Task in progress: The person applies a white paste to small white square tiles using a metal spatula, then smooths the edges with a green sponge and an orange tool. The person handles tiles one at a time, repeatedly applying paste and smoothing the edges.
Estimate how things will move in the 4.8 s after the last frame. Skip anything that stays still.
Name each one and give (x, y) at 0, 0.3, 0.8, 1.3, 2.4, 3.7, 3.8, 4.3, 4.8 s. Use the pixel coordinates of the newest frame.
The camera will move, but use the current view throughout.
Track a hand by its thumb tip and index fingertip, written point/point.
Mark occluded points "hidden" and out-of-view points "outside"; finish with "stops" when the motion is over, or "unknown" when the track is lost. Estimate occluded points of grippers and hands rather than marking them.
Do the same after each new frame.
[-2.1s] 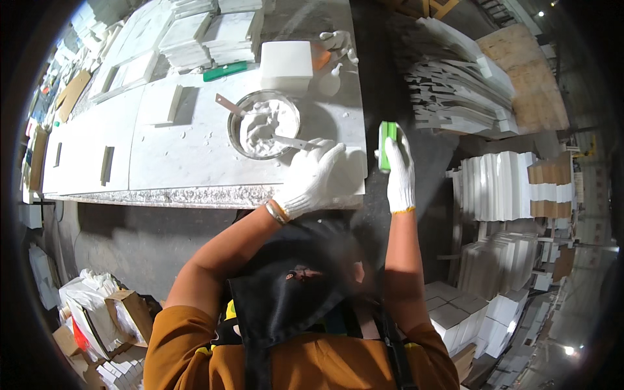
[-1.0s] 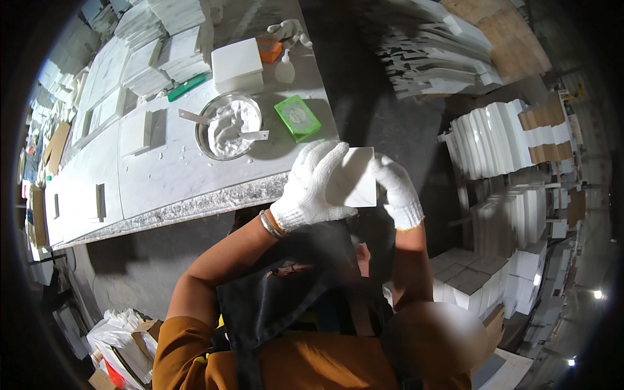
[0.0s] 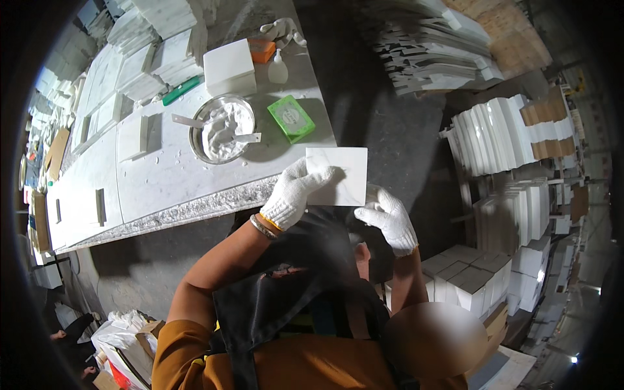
green sponge block: (292, 118) (292, 118) (292, 118) (292, 118) (292, 118) (307, 126) (302, 140) (320, 156) (305, 163)
white square tile with grey veins: (336, 176) (340, 180) (341, 184) (338, 189) (314, 181) (255, 191) (259, 191) (267, 191) (268, 193)
left hand: (328, 171)/(333, 165) (332, 175)/(336, 169) (338, 185)/(339, 171) (331, 179)/(337, 175) (300, 178)/(308, 171) (242, 192)/(246, 181) (245, 192)/(249, 179) (250, 190)/(254, 177) (253, 190)/(257, 175)
right hand: (363, 206)/(360, 188) (393, 186)/(391, 169) (351, 156)/(359, 134) (388, 178)/(385, 159) (363, 158)/(352, 149) (310, 141)/(317, 107) (309, 159)/(314, 116) (322, 188)/(324, 142) (315, 188)/(312, 145)

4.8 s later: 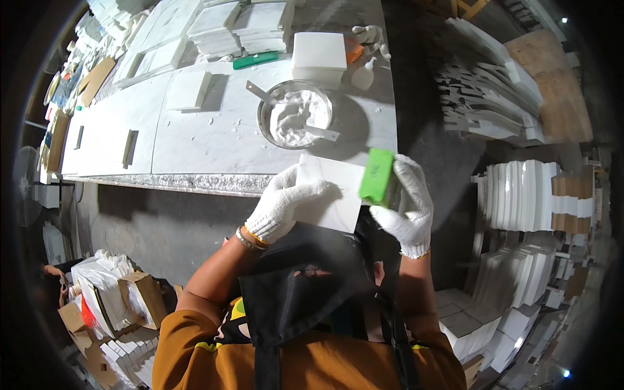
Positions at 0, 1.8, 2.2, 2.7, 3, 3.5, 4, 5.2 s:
green sponge block: (378, 177) (395, 191) (394, 194) (365, 207) (394, 187) (375, 207) (382, 187) (366, 193)
white square tile with grey veins: (330, 193) (337, 181) (333, 179) (338, 181) (350, 190) (346, 184) (348, 185) (344, 179)
left hand: (319, 186)/(323, 172) (327, 176)/(333, 164) (323, 173)/(329, 158) (328, 173)/(332, 157) (341, 180)/(347, 166) stops
right hand: (375, 202)/(392, 163) (388, 217)/(403, 172) (379, 226)/(399, 177) (373, 224)/(396, 180) (382, 218)/(399, 177) (377, 230)/(394, 190) (378, 213)/(395, 175) (373, 216)/(384, 180)

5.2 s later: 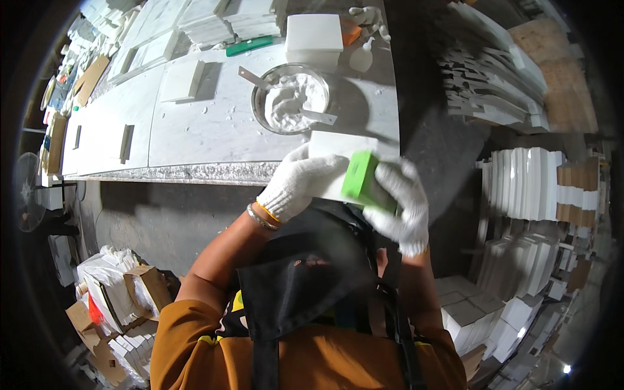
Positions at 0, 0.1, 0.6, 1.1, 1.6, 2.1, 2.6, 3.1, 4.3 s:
green sponge block: (364, 179) (393, 138) (374, 115) stops
white square tile with grey veins: (341, 165) (354, 179) (339, 171) (339, 167) (330, 161) (329, 165) (341, 162) (352, 152) (317, 177)
left hand: (338, 161)/(346, 148) (345, 170)/(353, 155) (328, 167)/(334, 148) (327, 165)/(330, 144) (310, 154)/(317, 146) (292, 149)/(307, 141) (276, 130)/(309, 134) (309, 165)/(323, 160) (299, 173)/(308, 161)
right hand: (373, 203)/(382, 165) (389, 167)/(404, 128) (385, 131)/(398, 110) (361, 175)/(360, 165) (382, 168)/(383, 151) (353, 167)/(350, 163) (364, 165)/(359, 148) (378, 158)/(373, 146) (337, 184)/(341, 178)

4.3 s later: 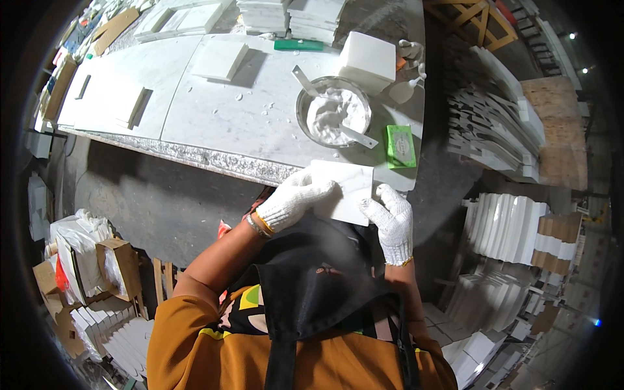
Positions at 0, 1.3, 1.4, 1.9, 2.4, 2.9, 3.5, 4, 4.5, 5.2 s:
white square tile with grey veins: (341, 192) (328, 183) (326, 179) (308, 172) (257, 144) (212, 115) (198, 124) (198, 124) (198, 124) (204, 140)
left hand: (329, 186)/(336, 176) (285, 152)/(311, 160) (277, 149)/(314, 160) (257, 164)/(291, 169) (242, 162)/(253, 157) (194, 125)/(205, 123) (164, 150)/(162, 142) (206, 154)/(204, 147) (195, 150)/(185, 140) (220, 139)/(179, 111)
right hand: (362, 203)/(365, 198) (359, 180)/(350, 168) (357, 178)/(349, 163) (338, 165)/(330, 156) (313, 198)/(315, 178) (338, 183)/(336, 172) (340, 183)/(338, 170) (340, 185)/(338, 172) (339, 185)/(336, 174) (330, 184)/(326, 170)

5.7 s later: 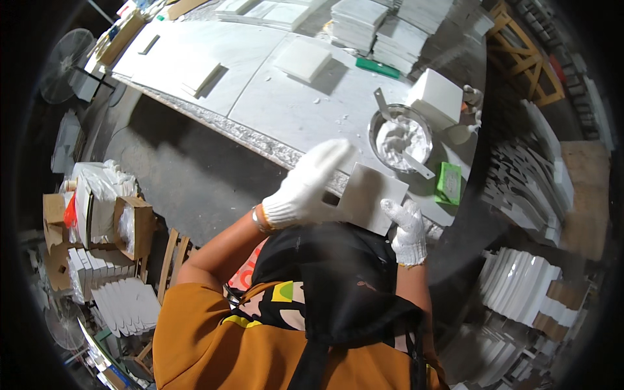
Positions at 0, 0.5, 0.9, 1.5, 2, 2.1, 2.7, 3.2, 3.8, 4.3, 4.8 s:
white square tile with grey veins: (372, 199) (379, 215) (377, 212) (375, 197) (361, 206) (359, 207) (359, 207) (356, 207) (337, 191) (274, 120) (273, 116)
left hand: (342, 208)/(346, 145) (362, 206)/(366, 191) (365, 198)/(369, 190) (367, 201)/(373, 186) (352, 193)/(356, 186) (352, 194)/(354, 188) (351, 201)/(354, 192) (351, 203)/(354, 192) (325, 179)/(328, 175) (263, 123)/(269, 126) (258, 134)/(260, 148)
right hand: (384, 204)/(382, 204) (384, 227)/(386, 219) (391, 224)/(388, 209) (382, 218)/(382, 202) (394, 207)/(396, 186) (386, 209)/(393, 182) (408, 179)/(398, 171) (397, 190)/(392, 179) (399, 200)/(393, 188) (397, 206)/(393, 197) (402, 210)/(399, 200)

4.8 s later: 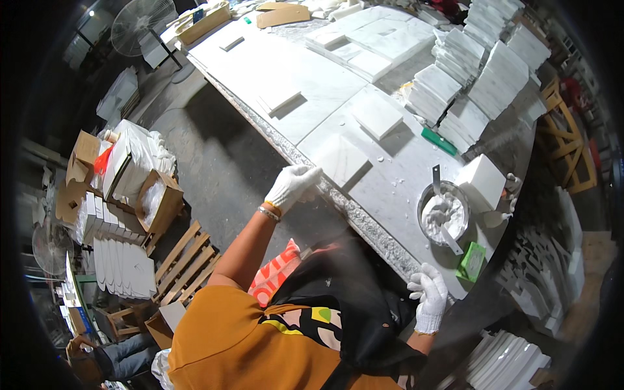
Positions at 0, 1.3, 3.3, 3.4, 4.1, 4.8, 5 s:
plain white square tile: (485, 181) (483, 179) (419, 284) (419, 284) (407, 255) (408, 235) (408, 233)
metal spatula: (450, 241) (450, 241) (450, 241) (450, 241) (450, 242) (452, 234) (450, 226)
left hand: (322, 172)/(319, 184) (475, 200)/(496, 168) (410, 261)/(413, 257) (408, 258)/(411, 255) (398, 251)/(405, 246) (402, 226)/(405, 228) (403, 226)/(404, 228)
right hand: (425, 277)/(425, 266) (429, 277)/(423, 269) (435, 286)/(439, 276) (436, 285)/(440, 275) (459, 265)/(462, 256) (457, 245)/(460, 236) (461, 238)/(462, 230)

